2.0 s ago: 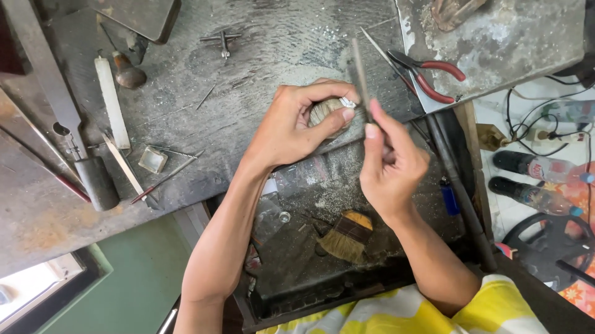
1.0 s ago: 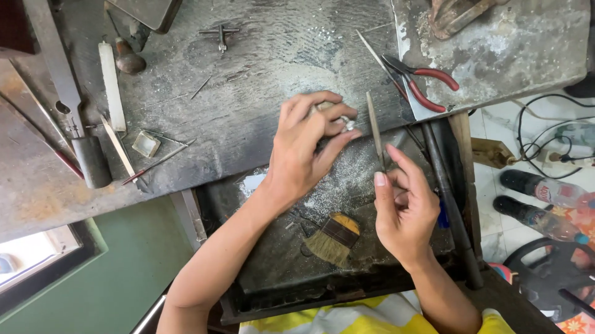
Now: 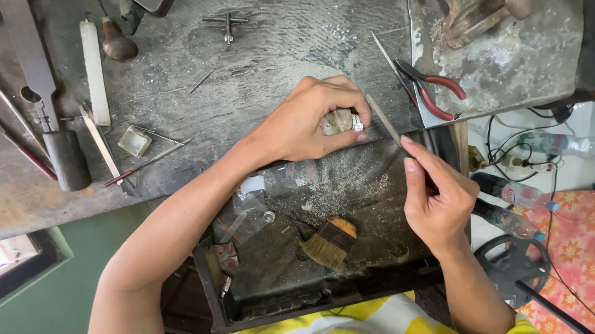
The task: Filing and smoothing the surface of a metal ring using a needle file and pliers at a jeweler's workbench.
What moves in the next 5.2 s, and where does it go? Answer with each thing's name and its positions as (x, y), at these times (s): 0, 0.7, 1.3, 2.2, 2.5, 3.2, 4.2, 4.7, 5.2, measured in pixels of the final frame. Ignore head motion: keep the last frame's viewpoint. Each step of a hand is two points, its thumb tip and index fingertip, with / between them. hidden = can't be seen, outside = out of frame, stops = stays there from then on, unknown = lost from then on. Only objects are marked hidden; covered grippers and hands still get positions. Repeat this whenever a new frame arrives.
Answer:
silver ring: (357, 122) (356, 120) (354, 123) (353, 125) (356, 122) (357, 123) (362, 129) (364, 131) (360, 134)
needle file with red handle: (394, 135) (372, 145) (359, 126) (369, 148) (374, 147) (378, 133) (368, 135) (413, 138) (388, 160)
left hand: (363, 138)/(366, 129) (354, 136)/(366, 126) (354, 137)/(366, 129) (355, 139)/(367, 129) (356, 139)/(369, 130) (356, 140)/(372, 130) (355, 139)/(371, 130) (377, 145)/(378, 131) (351, 155)/(352, 146)
right hand: (413, 156)/(403, 142) (384, 169)/(380, 154) (372, 161)/(368, 148) (377, 163)/(376, 151) (385, 165)/(380, 152) (388, 159)/(388, 142) (381, 158)/(374, 146) (414, 175)/(417, 153) (393, 191)/(390, 175)

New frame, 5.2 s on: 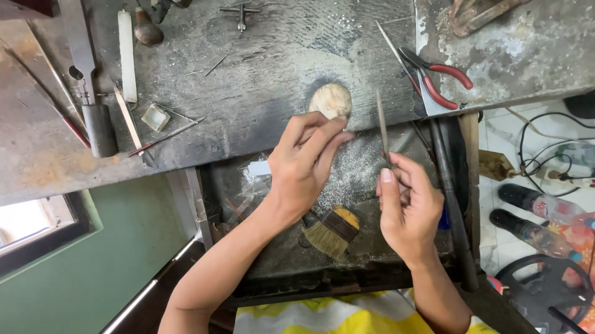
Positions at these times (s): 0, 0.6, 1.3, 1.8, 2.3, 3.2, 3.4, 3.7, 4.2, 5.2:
needle file with red handle: (385, 144) (362, 132) (356, 138) (350, 115) (356, 140) (347, 100) (364, 138) (353, 125) (358, 148) (362, 151)
left hand: (345, 133)/(345, 123) (346, 116)/(346, 113) (343, 121)/(342, 119) (342, 117)/(342, 116) (342, 117)/(348, 124) (344, 113)/(346, 129) stops
right hand: (388, 174)/(387, 158) (372, 160)/(370, 136) (359, 169)/(359, 153) (357, 151)/(354, 134) (362, 166)/(354, 152) (361, 133)/(353, 119) (373, 168)/(366, 151) (361, 152)/(353, 139) (365, 172)/(361, 160) (368, 178)/(366, 166)

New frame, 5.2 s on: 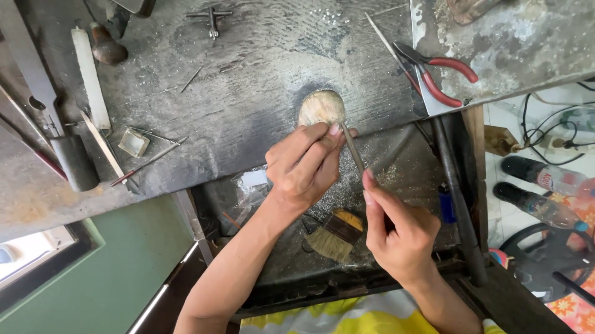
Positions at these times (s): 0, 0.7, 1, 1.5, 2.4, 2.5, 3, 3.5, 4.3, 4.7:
silver ring: (341, 127) (339, 127) hidden hidden hidden hidden (349, 151) (358, 175) stops
needle file with red handle: (359, 163) (357, 167) (337, 113) (342, 128) (355, 159) (340, 125) (375, 128) (387, 148) (388, 150) (382, 142)
left hand: (340, 128)/(337, 138) (337, 126)/(337, 141) (338, 126)/(340, 145) (336, 126)/(337, 146) (337, 127)/(339, 141) (335, 127)/(338, 144) (346, 151)/(344, 150) (355, 184)/(357, 168) (356, 184)/(354, 162) (346, 172)/(350, 140)
right hand: (368, 192)/(365, 180) (372, 192)/(363, 177) (351, 146)/(341, 133) (356, 157)/(348, 146) (363, 182)/(357, 167) (352, 161)/(343, 146) (364, 158)/(361, 143) (369, 171)/(367, 163) (369, 174)/(368, 162) (354, 187)/(373, 154)

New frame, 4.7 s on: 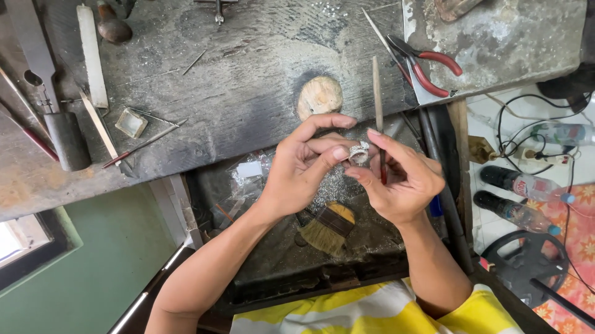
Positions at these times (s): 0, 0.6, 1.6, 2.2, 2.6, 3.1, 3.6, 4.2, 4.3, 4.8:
silver ring: (359, 154) (359, 151) (353, 151) (357, 146) (354, 142) (334, 125) (332, 90) (340, 97) stops
needle file with red handle: (379, 119) (370, 116) (375, 118) (390, 111) (392, 111) (403, 138) (389, 121) (362, 127) stops
left hand: (344, 150)/(349, 121) (339, 148)/(347, 123) (339, 148)/(340, 116) (345, 147)/(358, 130) (343, 155)/(348, 119) (339, 132)/(342, 103) (339, 105)/(341, 76) (352, 115)/(332, 96) (351, 116)/(332, 96) (343, 114)/(337, 85)
right hand: (353, 163)/(371, 131) (352, 158)/(369, 125) (346, 156)/(358, 131) (358, 156)/(403, 106) (390, 137)/(397, 115) (405, 157)/(393, 148) (399, 136)/(394, 121) (372, 147)/(367, 122) (369, 148)/(366, 122) (366, 149)/(363, 122)

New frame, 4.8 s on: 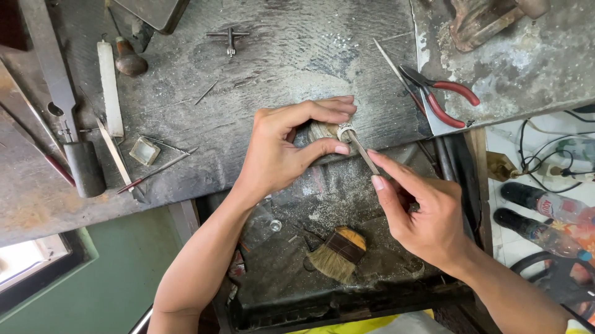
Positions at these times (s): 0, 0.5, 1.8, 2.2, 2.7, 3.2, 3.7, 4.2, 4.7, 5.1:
silver ring: (346, 133) (345, 131) (341, 127) (340, 127) (342, 126) (342, 127) (338, 128) (346, 131) (338, 117) (345, 128)
needle file with red handle: (368, 161) (364, 160) (365, 161) (361, 160) (359, 157) (356, 156) (380, 160) (378, 144) (374, 125) (379, 119)
left hand: (352, 151)/(345, 122) (349, 146)/(323, 136) (341, 140)/(336, 104) (344, 141)/(341, 112) (343, 143)/(328, 129) (342, 140)/(322, 129) (337, 137)/(333, 104) (352, 148)/(348, 119) (353, 132)/(349, 100) (365, 151)/(360, 111)
right hand: (376, 184)/(373, 156) (372, 183)/(367, 152) (374, 187)/(372, 157) (369, 186)/(367, 156) (366, 181)/(367, 154) (363, 178)/(366, 154) (390, 183)/(385, 156) (387, 157)/(386, 133) (370, 140)/(374, 114) (389, 128)/(386, 104)

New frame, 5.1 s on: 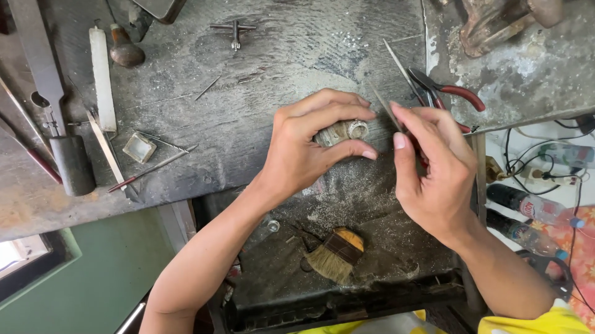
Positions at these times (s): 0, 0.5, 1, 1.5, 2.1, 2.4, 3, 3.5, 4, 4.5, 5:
needle file with red handle: (396, 123) (411, 117) (408, 110) stops
red-handled pliers: (443, 93) (442, 94) (447, 70) (403, 168) (393, 166) (392, 163) (388, 162) (384, 162) stops
left hand: (377, 154)/(374, 113) (375, 156)/(360, 113) (365, 146)/(375, 116) (358, 144)/(371, 113) (358, 141)/(360, 140) (361, 147)/(362, 138) (358, 142)/(351, 141) (357, 136)/(342, 142) (354, 132)/(338, 142) (356, 138)/(344, 141) (356, 139)/(345, 141)
right hand: (400, 132)/(398, 106) (419, 104)/(427, 82) (451, 82)/(452, 52) (393, 173)/(372, 177) (386, 168)/(368, 183) (385, 167)/(366, 182) (384, 167)/(361, 179) (377, 167)/(363, 182) (372, 165)/(363, 182) (379, 165)/(357, 177) (377, 164)/(364, 180)

